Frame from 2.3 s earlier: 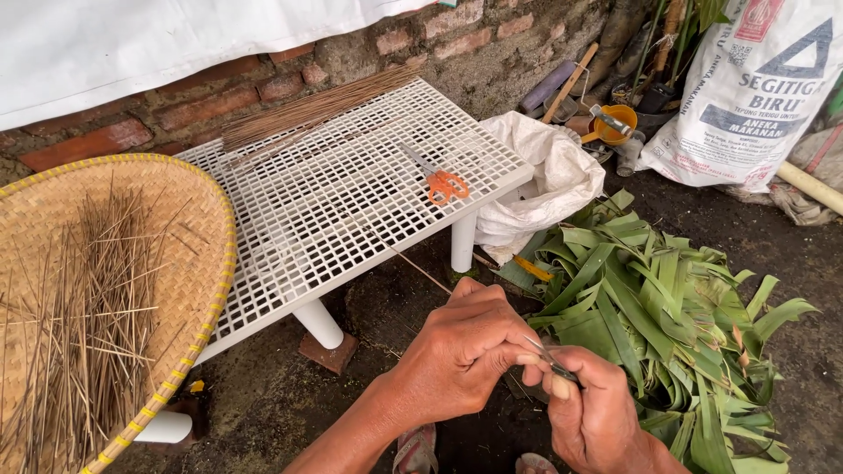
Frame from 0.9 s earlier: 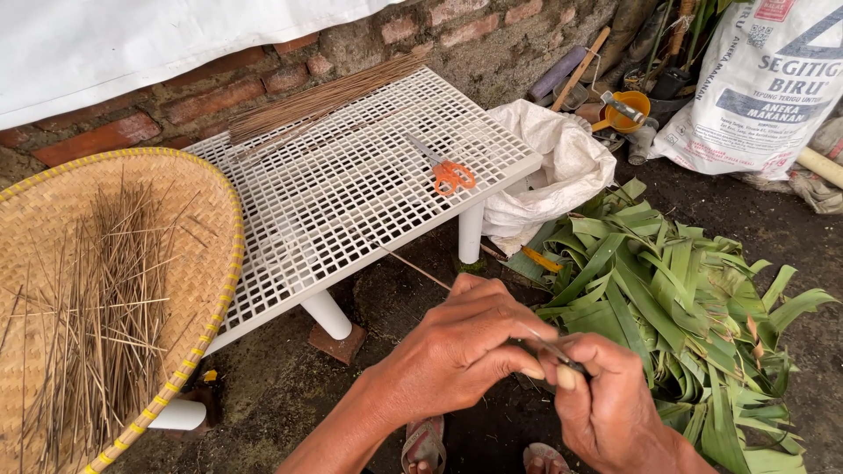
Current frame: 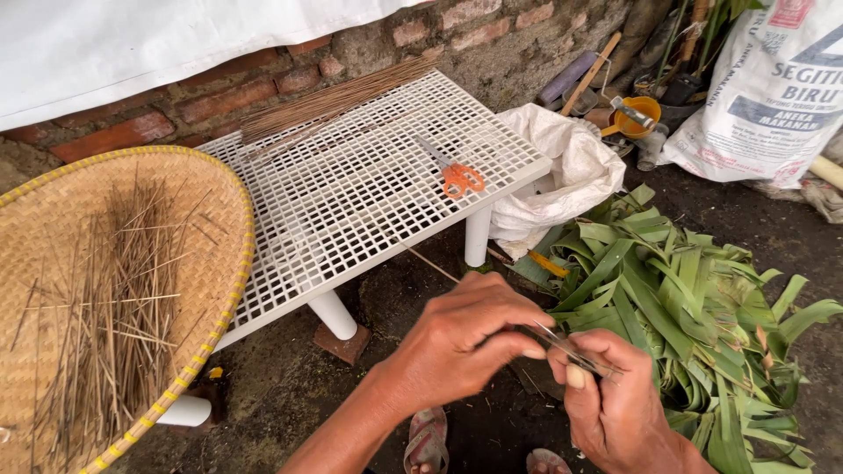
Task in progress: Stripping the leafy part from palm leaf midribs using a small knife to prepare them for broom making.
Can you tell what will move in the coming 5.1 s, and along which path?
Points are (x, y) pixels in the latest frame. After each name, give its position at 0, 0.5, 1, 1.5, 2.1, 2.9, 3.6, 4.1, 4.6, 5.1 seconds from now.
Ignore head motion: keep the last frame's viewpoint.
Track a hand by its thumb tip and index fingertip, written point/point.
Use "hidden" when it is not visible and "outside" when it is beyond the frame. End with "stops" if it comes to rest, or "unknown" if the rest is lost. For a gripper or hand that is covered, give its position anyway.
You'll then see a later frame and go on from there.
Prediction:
small knife with black handle: (574, 355) (572, 360) (555, 351) (570, 375) (557, 372) (566, 370) (561, 373) (541, 359) (544, 336) (572, 330)
thin brown palm midrib: (457, 280) (470, 294) (472, 301) (486, 306) (483, 304) (483, 305) (470, 304) (457, 301) (475, 290) (508, 279)
left hand: (536, 343)/(544, 329) (521, 329)/(521, 337) (533, 335)/(530, 344) (530, 347)/(530, 347) (529, 351)/(530, 355) (530, 346)/(533, 353) (525, 354)/(527, 358) (506, 341)/(510, 349) (510, 322)/(520, 327) (545, 312)/(555, 320)
right hand: (571, 370)/(578, 343) (570, 377)/(560, 371) (550, 360)/(547, 344) (565, 374)/(553, 362) (559, 377)/(551, 363) (559, 376)/(553, 348) (552, 375)/(547, 387) (538, 372)/(523, 347) (546, 348)/(533, 331) (572, 342)/(560, 318)

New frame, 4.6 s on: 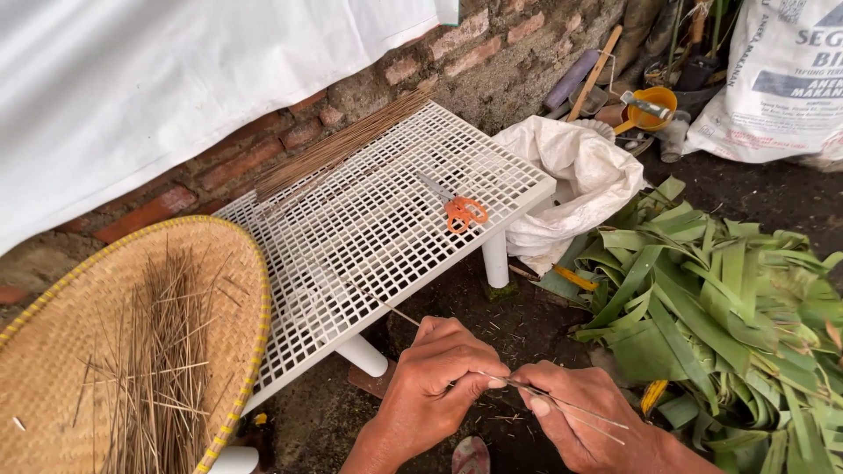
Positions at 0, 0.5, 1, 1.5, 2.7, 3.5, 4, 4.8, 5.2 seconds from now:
small knife with black handle: (529, 387) (560, 377) (587, 387) (572, 379) (496, 368) (504, 388) (490, 396) (500, 398) (492, 399)
thin brown palm midrib: (454, 346) (483, 334) (518, 402) (534, 437) (440, 328) (409, 359) (395, 364) (406, 363) (410, 365)
left hand: (493, 376)/(502, 383) (524, 366)/(534, 374) (556, 424)/(569, 432) (519, 438)/(525, 453) (461, 362)/(462, 361) (452, 388)/(457, 380) (444, 397)/(444, 391) (450, 395)/(449, 391) (450, 392)/(450, 392)
right hand: (533, 401)/(518, 383) (561, 390)/(546, 365) (597, 426)/(591, 431) (564, 435)/(560, 435) (503, 372)/(493, 354) (500, 396)/(484, 361) (490, 404)/(475, 372) (496, 406)/(482, 374) (492, 409)/(484, 373)

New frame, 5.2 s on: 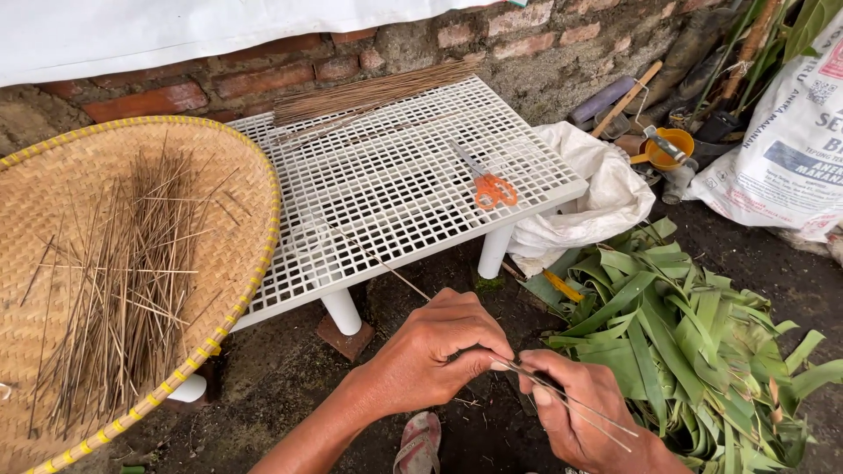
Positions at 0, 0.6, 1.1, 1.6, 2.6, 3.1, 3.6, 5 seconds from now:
small knife with black handle: (536, 379) (519, 390) (532, 368) (555, 369) (527, 316) (499, 304) (516, 312) (563, 299)
thin brown palm midrib: (464, 328) (465, 329) (465, 332) (460, 318) (314, 229) (441, 241) (376, 290) (358, 351)
left hand: (500, 363)/(504, 363) (495, 372)/(504, 373) (510, 361)/(507, 368) (499, 346)/(508, 354) (487, 336)/(490, 340) (466, 329)/(461, 329) (459, 349)/(459, 360) (477, 360)/(483, 364)
right hand: (533, 389)/(532, 353) (529, 389)/(530, 365) (535, 389)/(516, 389) (566, 392)/(563, 350) (504, 352)/(498, 353) (489, 329)/(492, 334) (497, 350)/(485, 344) (526, 328)/(511, 319)

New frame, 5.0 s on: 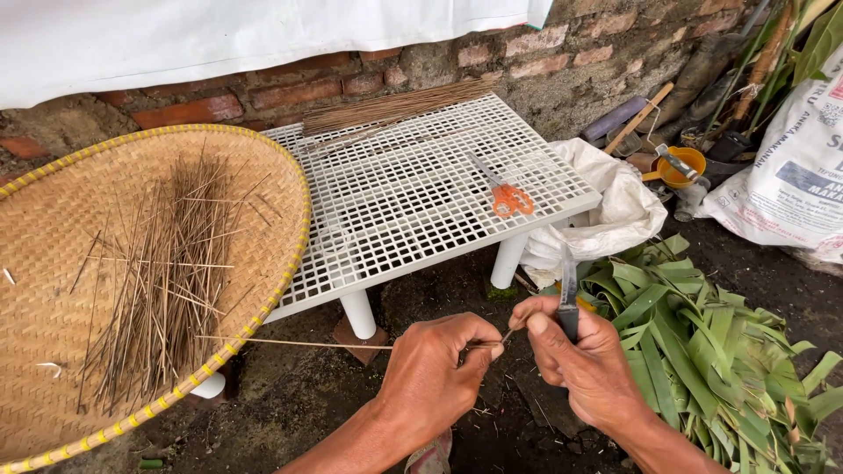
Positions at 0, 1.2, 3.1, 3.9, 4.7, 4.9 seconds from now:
small knife with black handle: (569, 300) (574, 309) (537, 340) (607, 317) (662, 339) (645, 338)
thin brown palm midrib: (375, 346) (383, 339) outside stops
thin brown palm midrib: hidden hidden hidden (396, 341) (442, 324) (446, 312)
left hand: (488, 353)/(494, 358) (482, 350)/(492, 351) (180, 210)/(164, 214) (507, 320)/(519, 309) (562, 343)/(574, 330) (549, 343)/(554, 332)
right hand: (534, 327)/(520, 319) (535, 334)/(523, 320) (531, 373)/(516, 358) (577, 338)/(554, 327) (596, 361)/(595, 342) (588, 358)/(585, 343)

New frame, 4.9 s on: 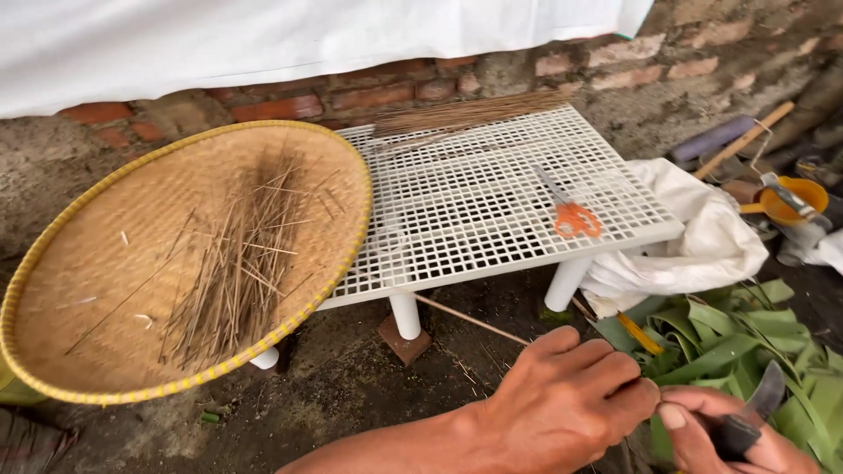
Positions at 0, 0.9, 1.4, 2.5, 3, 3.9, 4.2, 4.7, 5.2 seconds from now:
small knife with black handle: (751, 415) (699, 405) (696, 404) (644, 404) (639, 405) (620, 420) (635, 407) (643, 409) (643, 411)
thin brown palm midrib: (514, 338) (501, 312) (516, 306) (545, 299) stops
left hand: (630, 400)/(638, 390) (602, 389)/(612, 391) (608, 396)/(615, 401) (624, 398)/(633, 402) (622, 396)/(627, 403) (613, 397)/(623, 409) (618, 396)/(618, 402) stops
right hand: (670, 421)/(669, 403) (632, 424)/(628, 401) (637, 422)/(629, 415) (652, 438)/(651, 412) (646, 440)/(650, 414) (636, 440)/(641, 410) (639, 432)/(617, 424) (646, 440)/(658, 410) (646, 437)/(633, 416)

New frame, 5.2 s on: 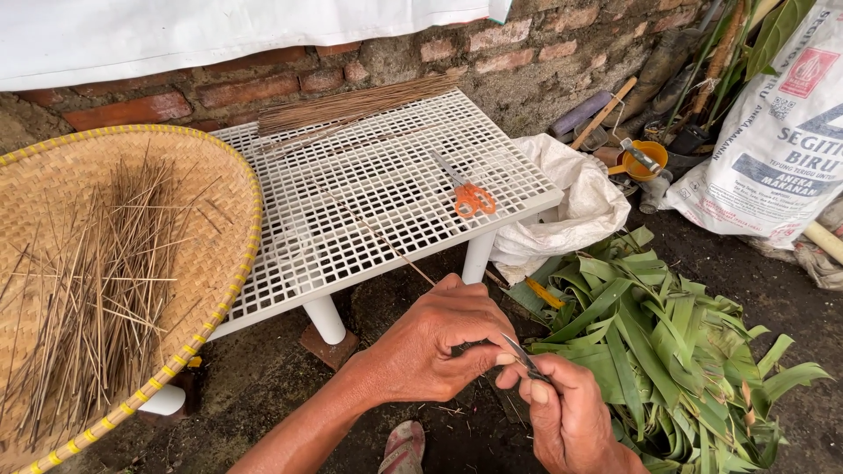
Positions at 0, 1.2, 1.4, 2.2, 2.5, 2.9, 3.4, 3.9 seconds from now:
small knife with black handle: (528, 363) (510, 383) (529, 378) (542, 374) (543, 376) (543, 378) (538, 370) (543, 357)
thin brown palm midrib: (427, 278) (427, 272) (433, 276) (439, 279) (439, 276) (438, 275) (434, 276) (441, 287)
left hand: (503, 355)/(502, 363) (498, 360)/(506, 372) (507, 357)/(511, 366) (520, 358)/(520, 362) (523, 355)/(518, 365) (519, 354)/(515, 365) (521, 356)/(511, 366) (515, 359)/(523, 350)
right hand: (533, 386)/(522, 370) (527, 393)/(523, 366) (532, 386)/(519, 370) (540, 378)/(531, 369) (540, 379)/(530, 374) (536, 386)/(526, 376) (530, 377)/(530, 377) (543, 372)/(544, 378)

